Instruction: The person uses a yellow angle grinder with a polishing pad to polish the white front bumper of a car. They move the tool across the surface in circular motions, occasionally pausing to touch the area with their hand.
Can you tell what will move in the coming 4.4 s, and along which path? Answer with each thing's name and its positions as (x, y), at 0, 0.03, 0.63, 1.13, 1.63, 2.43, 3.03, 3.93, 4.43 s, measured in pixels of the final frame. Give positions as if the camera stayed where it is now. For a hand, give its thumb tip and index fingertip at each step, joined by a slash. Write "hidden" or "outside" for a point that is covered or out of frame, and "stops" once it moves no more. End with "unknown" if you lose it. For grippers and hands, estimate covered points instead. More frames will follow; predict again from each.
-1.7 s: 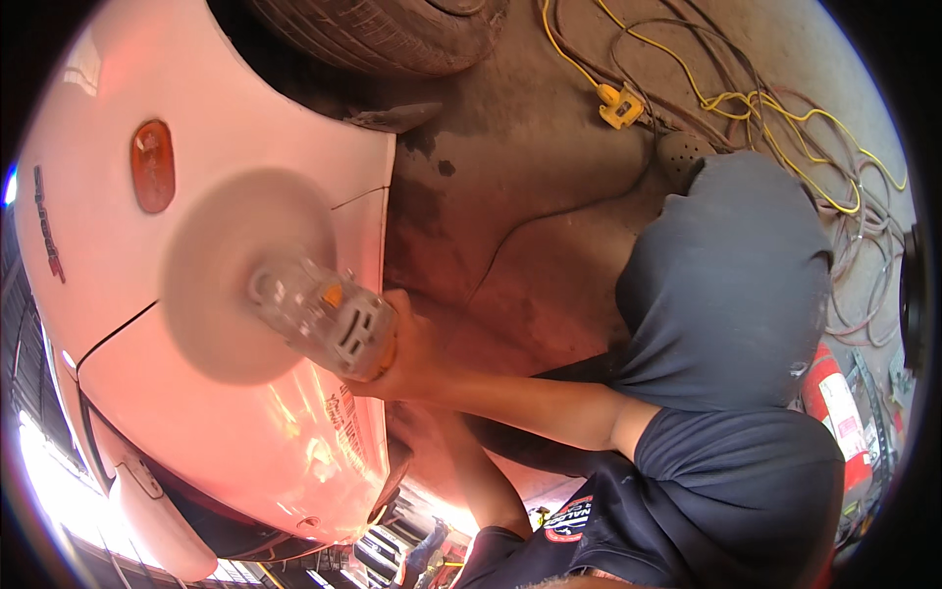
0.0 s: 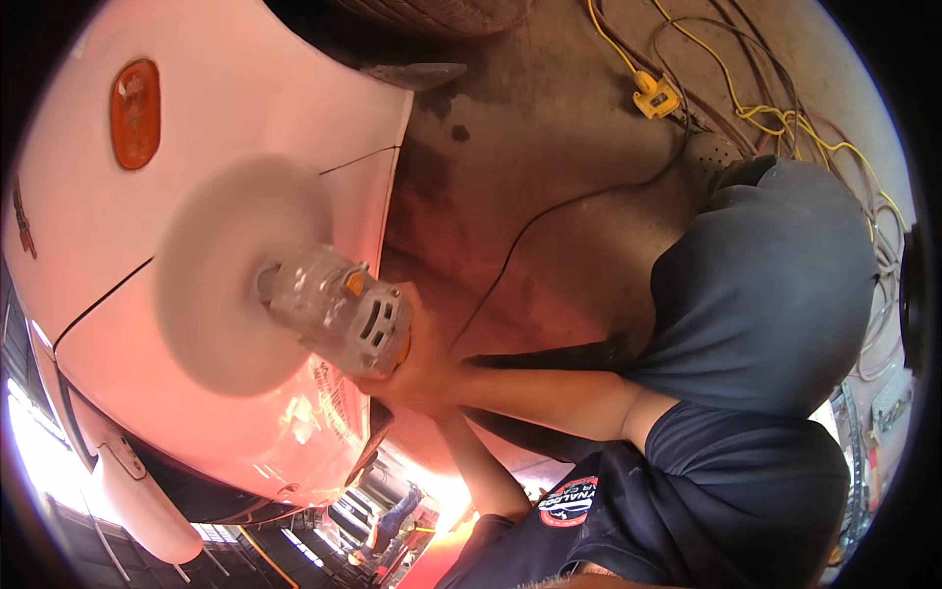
yellow angle grinder with polishing pad: (341, 312) (345, 308) (375, 274) (411, 237) (428, 232) (435, 212) (358, 274) (446, 206) (433, 208)
left hand: (431, 344)/(411, 354) (431, 342)/(411, 353) (426, 353)/(401, 362) (420, 347)/(391, 346) (453, 333)/(419, 338) (451, 329)/(425, 337) (431, 347)/(399, 359) (470, 322)/(444, 330) (464, 316)/(438, 319)
right hand: (350, 378)/(373, 299) (353, 371)/(376, 294) (376, 316)/(389, 268) (400, 273)/(404, 245) (421, 261)/(416, 242) (429, 246)/(422, 229) (369, 345)/(386, 252) (432, 236)/(435, 217) (425, 251)/(437, 204)

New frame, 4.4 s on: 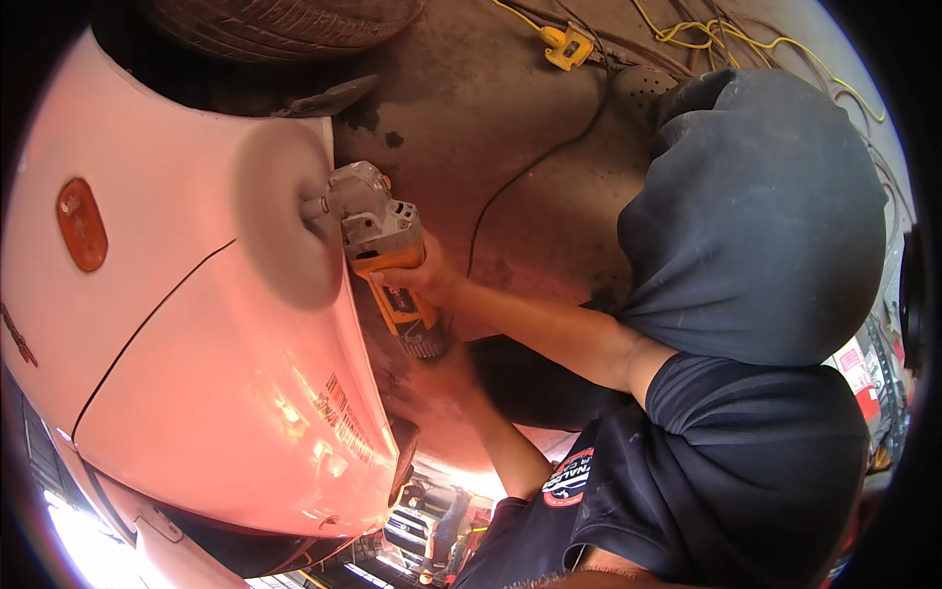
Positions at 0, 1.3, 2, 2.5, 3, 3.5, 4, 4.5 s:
yellow angle grinder with polishing pad: (375, 233) (368, 278) (373, 266) (319, 306) (362, 252) (362, 249) (306, 274) (372, 242)
left hand: (437, 328)/(413, 337) (429, 348)/(405, 353) (422, 355)/(397, 361) (409, 364)/(376, 373) (407, 346)/(385, 348) (412, 339)/(386, 343) (381, 355)/(365, 348) (421, 343)/(397, 346)
right hand: (372, 279)/(376, 228) (364, 324)/(377, 266) (362, 310)/(366, 274) (326, 372)/(338, 282) (354, 298)/(366, 249) (352, 296)/(367, 242) (304, 346)/(326, 260) (360, 285)/(374, 241)

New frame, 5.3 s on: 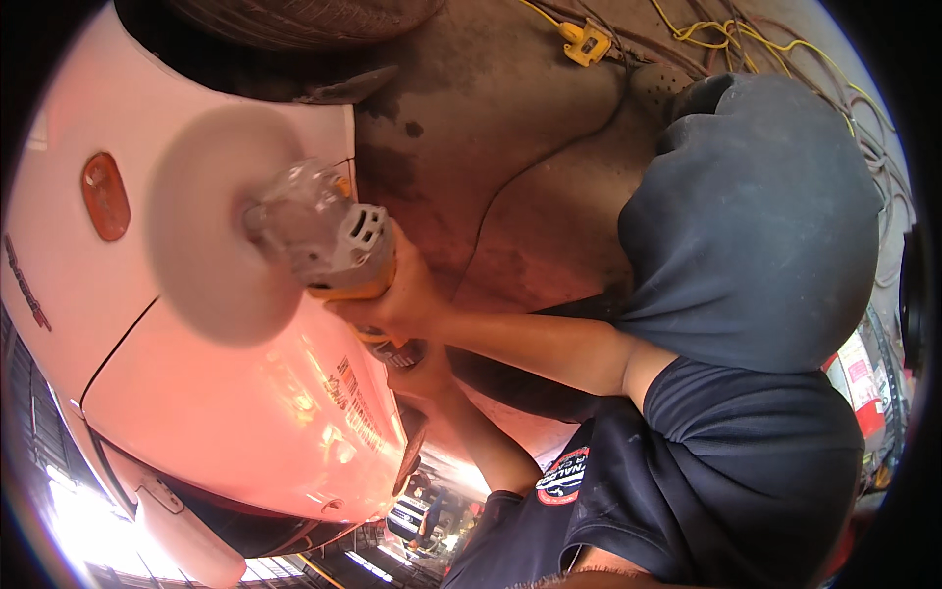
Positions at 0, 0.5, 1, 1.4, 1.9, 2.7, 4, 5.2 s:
yellow angle grinder with polishing pad: (333, 243) (360, 219) (282, 179) (303, 305) (322, 271) (341, 249) (319, 272) (336, 279)
left hand: (430, 320)/(400, 333) (450, 299)/(418, 311) (421, 274)/(395, 276) (428, 301)/(404, 315) (430, 301)/(405, 317) (429, 306)/(403, 325) (421, 334)/(381, 340) (407, 359)/(389, 371)
right hand: (332, 309)/(352, 229) (352, 276)/(373, 205) (278, 267)/(313, 169) (325, 361)/(341, 273) (319, 340)/(349, 256) (320, 330)/(343, 252) (325, 354)/(332, 274) (340, 342)/(360, 262)

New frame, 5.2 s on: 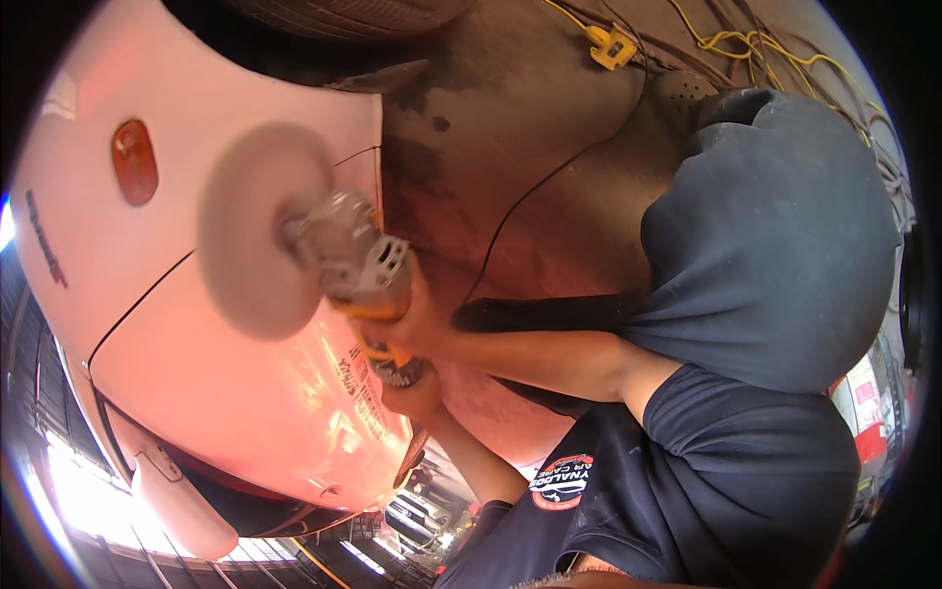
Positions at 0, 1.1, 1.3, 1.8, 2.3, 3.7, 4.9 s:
yellow angle grinder with polishing pad: (356, 264) (349, 278) (354, 283) (397, 205) (384, 202) (255, 129) (336, 324)
left hand: (421, 348)/(402, 358) (413, 359)/(393, 370) (412, 359)/(393, 371) (440, 314)/(418, 324) (452, 299)/(429, 315) (424, 232)/(394, 244) (451, 343)/(422, 350)
right hand: (356, 323)/(382, 247) (358, 339)/(374, 260) (361, 340)/(374, 263) (388, 255)/(401, 208) (384, 258)/(400, 189) (252, 225)/(290, 116) (349, 376)/(356, 298)

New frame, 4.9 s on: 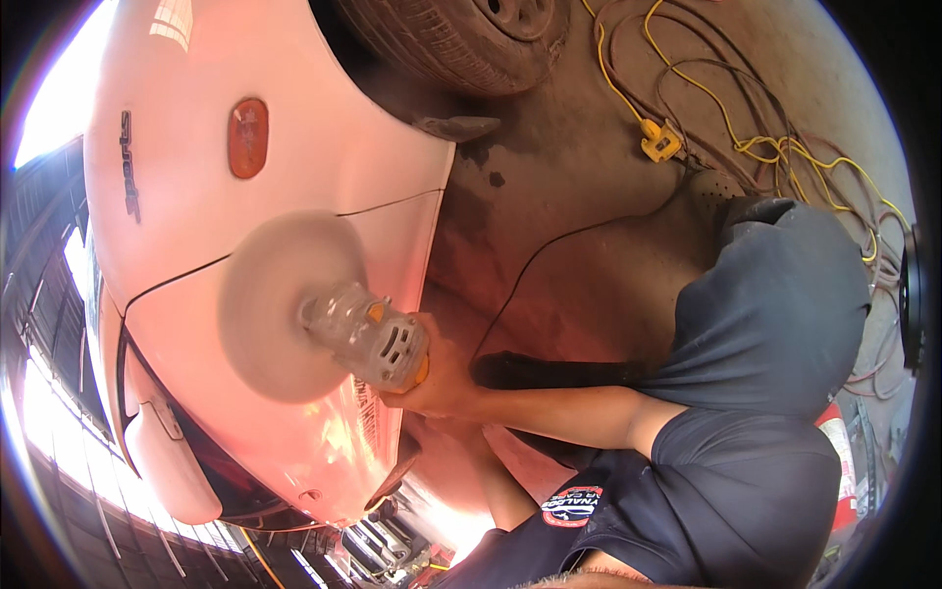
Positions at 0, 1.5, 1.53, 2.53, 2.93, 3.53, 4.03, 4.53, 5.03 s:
yellow angle grinder with polishing pad: (371, 339) (305, 355) (317, 355) (397, 242) (380, 314) (446, 241) (402, 283) (448, 246) (403, 251)
left hand: (468, 380)/(439, 381) (454, 377)/(429, 384) (456, 379)/(431, 385) (481, 341)/(456, 340) (457, 367)/(430, 377) (470, 348)/(446, 352) (447, 368)/(419, 373) (474, 346)/(439, 349) (456, 351)/(427, 358)
right hand: (381, 386)/(403, 319) (332, 415)/(349, 325) (342, 413)/(359, 327) (391, 311)/(426, 247) (382, 368)/(409, 303) (424, 288)/(455, 242) (390, 336)/(424, 273) (429, 285)/(457, 246) (390, 308)/(430, 241)

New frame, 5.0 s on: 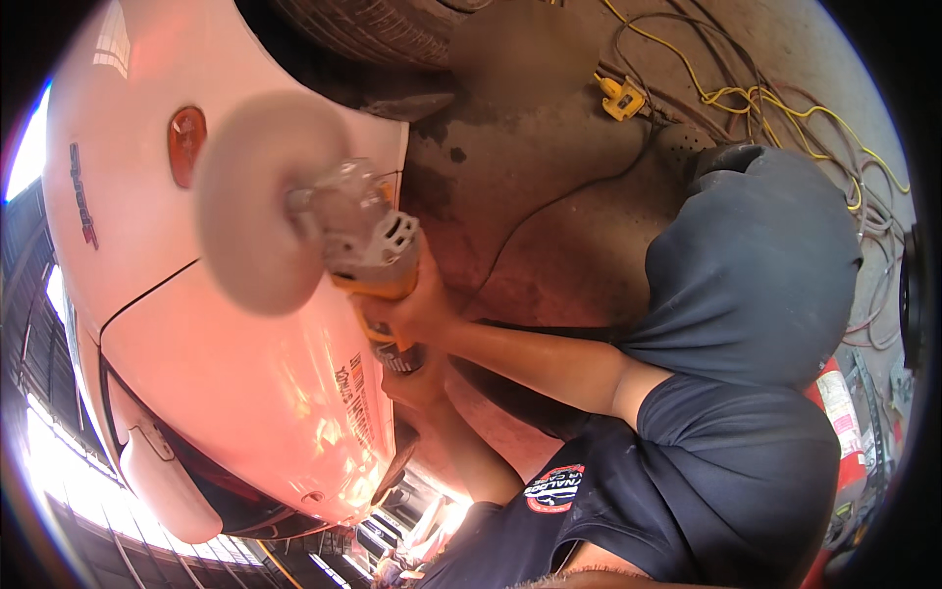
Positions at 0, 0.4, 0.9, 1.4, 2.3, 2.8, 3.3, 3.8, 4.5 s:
yellow angle grinder with polishing pad: (364, 239) (403, 231) (365, 274) (307, 185) (282, 172) (331, 315) (306, 404) (283, 478) (401, 138)
left hand: (431, 334)/(403, 344) (451, 337)/(419, 344) (452, 327)/(429, 339) (469, 288)/(454, 308) (474, 254)/(460, 263) (469, 331)/(394, 345) (428, 343)/(357, 339) (367, 549)/(305, 416) (212, 188)/(316, 113)
right hand: (353, 298)/(386, 224) (388, 282)/(414, 230) (360, 337)/(375, 267) (307, 299)/(325, 187) (296, 288)/(324, 178) (350, 386)/(342, 290) (331, 444)/(263, 348) (468, 566)/(383, 402) (731, 176)/(677, 121)

